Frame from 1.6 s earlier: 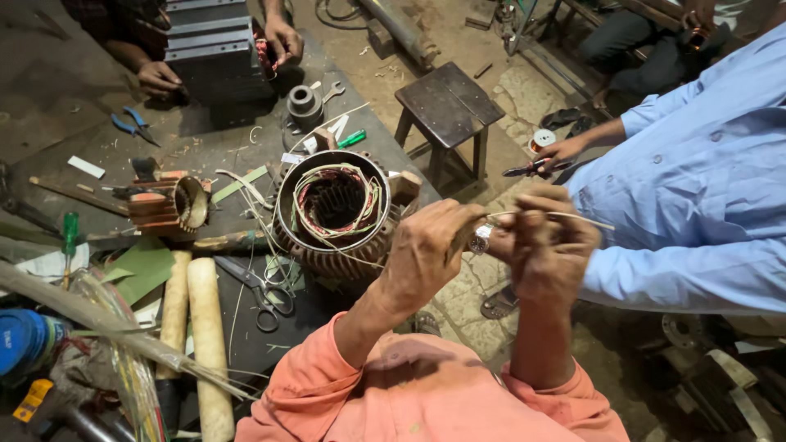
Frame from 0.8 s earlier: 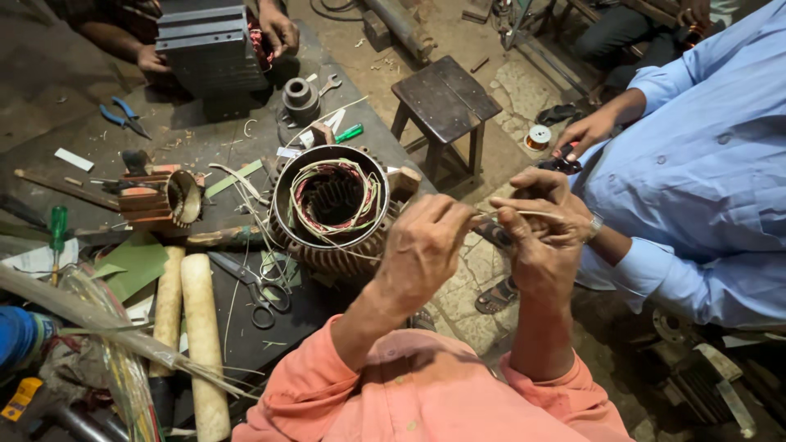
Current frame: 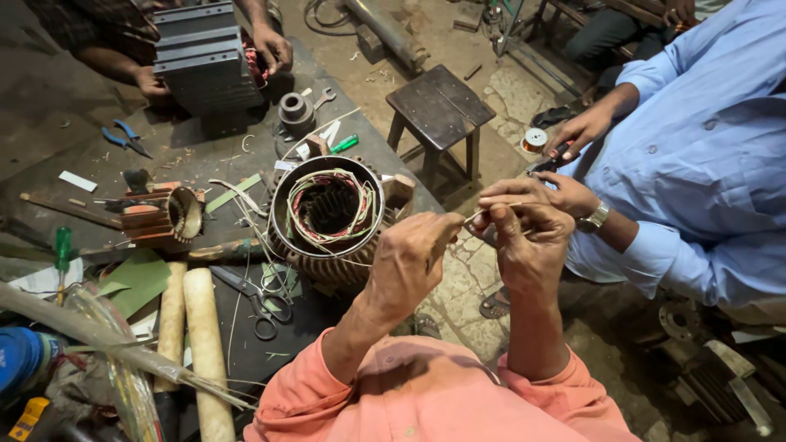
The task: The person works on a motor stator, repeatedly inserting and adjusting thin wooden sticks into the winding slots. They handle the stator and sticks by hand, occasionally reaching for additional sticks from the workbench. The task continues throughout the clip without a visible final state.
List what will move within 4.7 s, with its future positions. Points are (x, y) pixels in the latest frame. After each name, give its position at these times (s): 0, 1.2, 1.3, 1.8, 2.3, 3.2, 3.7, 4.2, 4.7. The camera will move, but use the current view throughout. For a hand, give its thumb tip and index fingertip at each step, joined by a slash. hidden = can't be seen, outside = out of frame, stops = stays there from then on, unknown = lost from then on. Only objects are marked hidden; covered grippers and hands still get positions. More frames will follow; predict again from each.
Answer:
thin cream sleeved lead wire: (475, 216) (354, 254) (347, 255) (377, 273) (375, 267) (338, 231) (349, 227) (365, 236) (399, 242)
left hand: (445, 234)/(460, 214) (563, 384)/(570, 366) (566, 379)/(577, 367) (537, 380)/(555, 362) (483, 316)/(494, 299) (311, 239)/(320, 218) (325, 231)/(327, 224) (325, 232)/(327, 225) (334, 235)/(342, 224)
right hand: (496, 207)/(488, 205) (389, 257)/(385, 253) (384, 263)/(376, 257) (356, 259)/(351, 252) (343, 247)/(336, 236) (354, 246)/(336, 227) (354, 234)/(349, 224) (402, 240)/(384, 226) (472, 245)/(470, 236)

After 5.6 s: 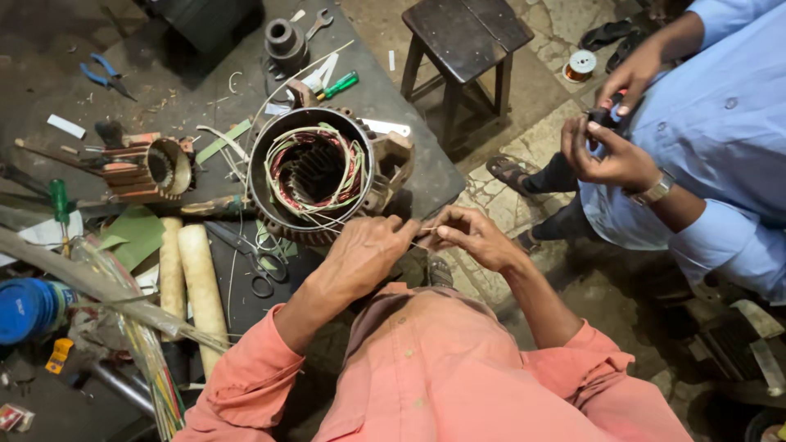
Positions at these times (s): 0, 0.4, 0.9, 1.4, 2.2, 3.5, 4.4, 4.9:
thin cream sleeved lead wire: (418, 232) (439, 239) (430, 242) (381, 248) (333, 227) (322, 225) (427, 243) (446, 246)
left hand: (399, 242)/(408, 228) (415, 241)/(433, 231) (408, 249)/(418, 241) (323, 239)/(329, 228) (292, 223)/(293, 210) (289, 238)/(293, 220) (396, 252)/(410, 236) (418, 253)/(433, 240)
right hand: (440, 230)/(433, 232) (467, 242)/(448, 239) (462, 248)/(453, 245) (455, 239)/(440, 224) (370, 243)/(342, 222) (350, 236)/(339, 218) (463, 251)/(445, 245) (472, 252)/(459, 248)

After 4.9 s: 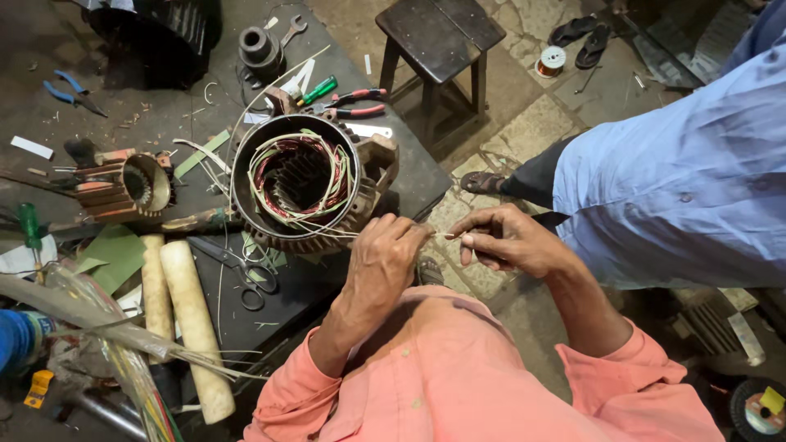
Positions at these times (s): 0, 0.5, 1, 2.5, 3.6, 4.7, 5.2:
thin cream sleeved lead wire: (440, 235) (421, 230) (410, 221) (371, 223) (355, 241) (262, 257) (247, 269)
long thin cream sleeve stick: (282, 76) (282, 76) (282, 76) (282, 76) (282, 76) (257, 161) (190, 175)
left hand: (413, 242)/(427, 228) (408, 245)/(417, 225) (393, 239)/(390, 223) (370, 226)/(377, 221) (352, 232)/(363, 233) (252, 225)/(247, 235) (210, 262)/(210, 271)
right hand: (465, 239)/(452, 236) (454, 233)/(451, 240) (458, 221)/(454, 226) (455, 220)/(457, 227) (458, 228)/(455, 231) (371, 236)/(367, 220) (354, 234)/(350, 224)

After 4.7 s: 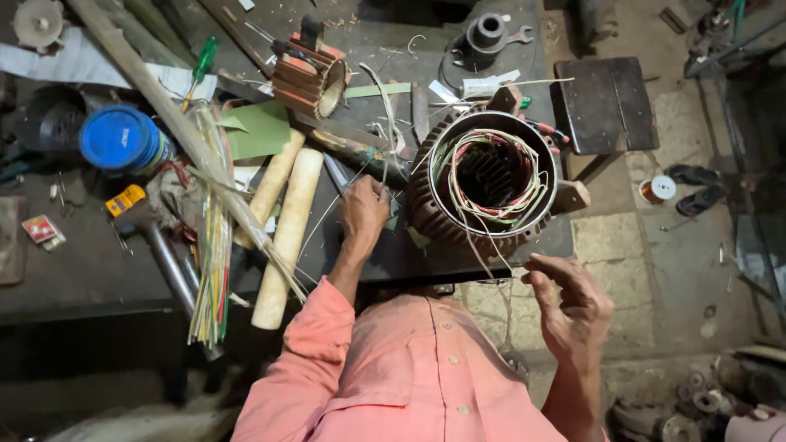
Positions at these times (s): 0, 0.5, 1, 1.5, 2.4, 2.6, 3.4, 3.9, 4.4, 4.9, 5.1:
long thin cream sleeve stick: (436, 138) (405, 122) (351, 147) (378, 168) (370, 225) (369, 235) (358, 277) (363, 265) (361, 150) (380, 115) (380, 115)
left hand: (388, 184)/(378, 190) (360, 199)/(350, 206) (336, 243)/(322, 252) (335, 261)/(321, 269) (315, 263)/(304, 257) (305, 265)/(294, 260) (342, 282)/(335, 274) (297, 275)/(291, 271) (254, 296)/(256, 285) (302, 289)/(298, 298) (290, 295)/(301, 297)
right hand: (535, 271)/(536, 255) (522, 261)/(521, 249) (422, 241)/(417, 228) (402, 127)/(400, 119) (400, 219)/(386, 210) (398, 230)/(392, 223) (380, 279)/(370, 262) (406, 264)/(398, 254) (359, 207)/(352, 197) (337, 263)/(332, 248) (335, 265)/(330, 251)

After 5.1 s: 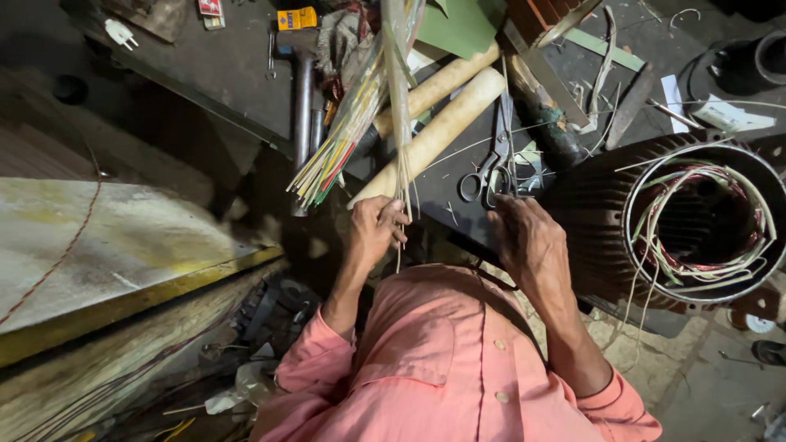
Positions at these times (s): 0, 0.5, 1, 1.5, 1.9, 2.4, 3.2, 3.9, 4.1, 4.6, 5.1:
short thin cream sleeve stick: hidden hidden hidden hidden hidden hidden (539, 150) (609, 190) (626, 202) (644, 281) (699, 309)
left hand: (399, 202)/(404, 209) (395, 203)/(402, 210) (407, 208)/(402, 219) (409, 222)/(408, 225) (383, 225)/(378, 225) (406, 242)/(409, 248) (411, 223)/(400, 216) (592, 222)/(602, 222) (627, 251)/(628, 242) (658, 315)/(658, 304) (661, 271)/(684, 263)
right hand: (493, 215)/(497, 198) (488, 220)/(492, 204) (482, 221)/(488, 207) (481, 225)/(487, 207) (472, 235)/(477, 220) (454, 252)/(455, 237) (524, 160)/(534, 157) (591, 263)/(579, 261) (600, 291)/(597, 289) (645, 348)/(660, 330) (690, 366)/(700, 356)

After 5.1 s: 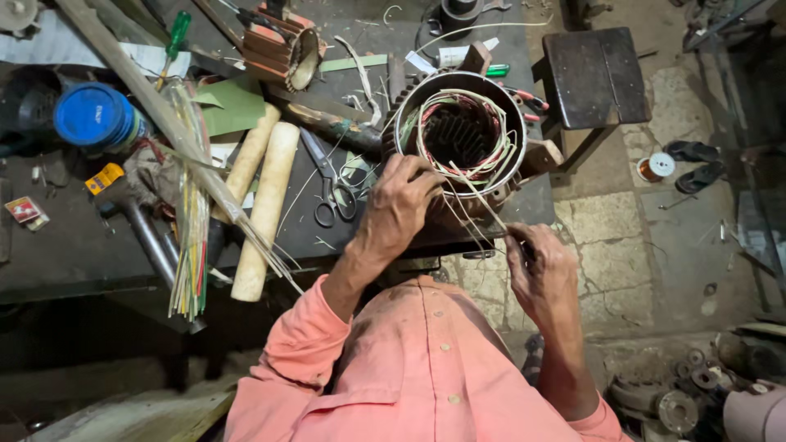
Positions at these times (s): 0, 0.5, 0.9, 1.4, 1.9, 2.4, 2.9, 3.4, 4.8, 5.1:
thin cream sleeved lead wire: (467, 215) (467, 215) (467, 215) (467, 215) (472, 229) (482, 234) (472, 236) (517, 260) (531, 258) (551, 263)
short thin cream sleeve stick: (479, 196) (471, 209) (466, 206) (464, 211) (475, 217) (482, 225) (473, 227) (454, 205) stops
left hand: (437, 191)/(440, 176) (423, 180)/(430, 162) (427, 178)/(431, 168) (430, 176)/(423, 179) (434, 176)/(429, 179) (426, 180)/(430, 177) (439, 192)/(450, 179) (505, 257)/(520, 250) (527, 266)/(544, 231) (548, 274)/(561, 240)
right hand: (510, 239)/(512, 226) (513, 242)/(514, 231) (503, 239)/(504, 225) (497, 244)/(497, 230) (504, 247)/(485, 246) (522, 264)/(503, 260) (519, 268)/(509, 272) (544, 268)/(523, 269) (556, 278)/(556, 266) (575, 291)/(577, 279)

